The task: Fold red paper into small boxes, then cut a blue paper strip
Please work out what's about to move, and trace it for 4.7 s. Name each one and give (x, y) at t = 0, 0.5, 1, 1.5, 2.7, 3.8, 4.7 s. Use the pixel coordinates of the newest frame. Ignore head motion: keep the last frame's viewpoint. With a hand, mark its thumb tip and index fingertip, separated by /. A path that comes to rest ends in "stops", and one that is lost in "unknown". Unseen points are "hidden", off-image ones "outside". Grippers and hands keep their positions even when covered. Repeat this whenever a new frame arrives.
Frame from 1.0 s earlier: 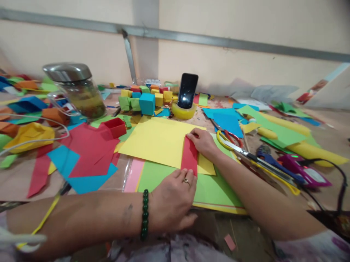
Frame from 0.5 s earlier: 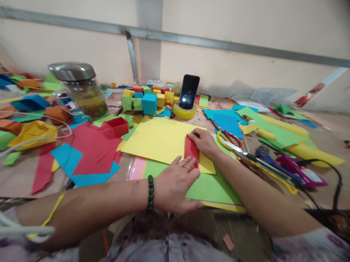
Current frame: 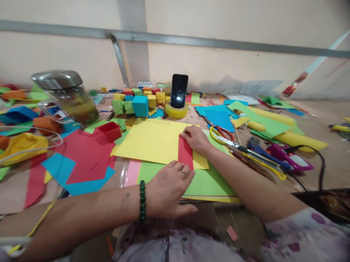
red paper strip: (185, 152) (186, 158) (184, 147) (189, 154) (190, 151) (195, 154) (196, 153)
large blue paper box: (141, 106) (141, 106) (141, 106) (141, 106) (133, 116) (100, 113) (100, 113)
left hand: (199, 210)/(194, 174) (194, 210)/(194, 175) (192, 207)/(192, 175) (193, 207)/(190, 180) (191, 182)/(188, 175) (195, 181)/(193, 175) (189, 179)/(193, 174)
right hand: (182, 132)/(183, 135) (171, 133)/(169, 121) (182, 117)/(183, 116) (183, 123)/(184, 124) (151, 127)/(133, 113) (147, 117)/(135, 109) (147, 101)/(144, 97)

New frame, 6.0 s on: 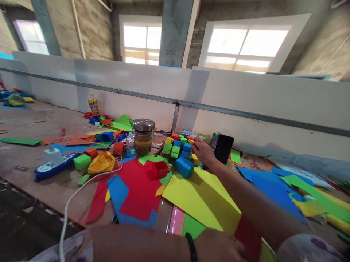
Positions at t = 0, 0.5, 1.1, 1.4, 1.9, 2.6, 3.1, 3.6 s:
small blue paper box: (185, 155) (185, 155) (185, 155) (185, 155) (185, 155) (185, 155) (196, 158) (196, 158)
small yellow paper box: (195, 158) (195, 156) (197, 150) (197, 150) hidden hidden hidden hidden
right hand: (192, 145)/(191, 147) (193, 163)/(194, 154) (196, 140)/(200, 142) (195, 147)/(198, 147) (191, 148)/(198, 152) (181, 150)/(188, 154) (193, 145)/(198, 154) (200, 151)/(203, 153)

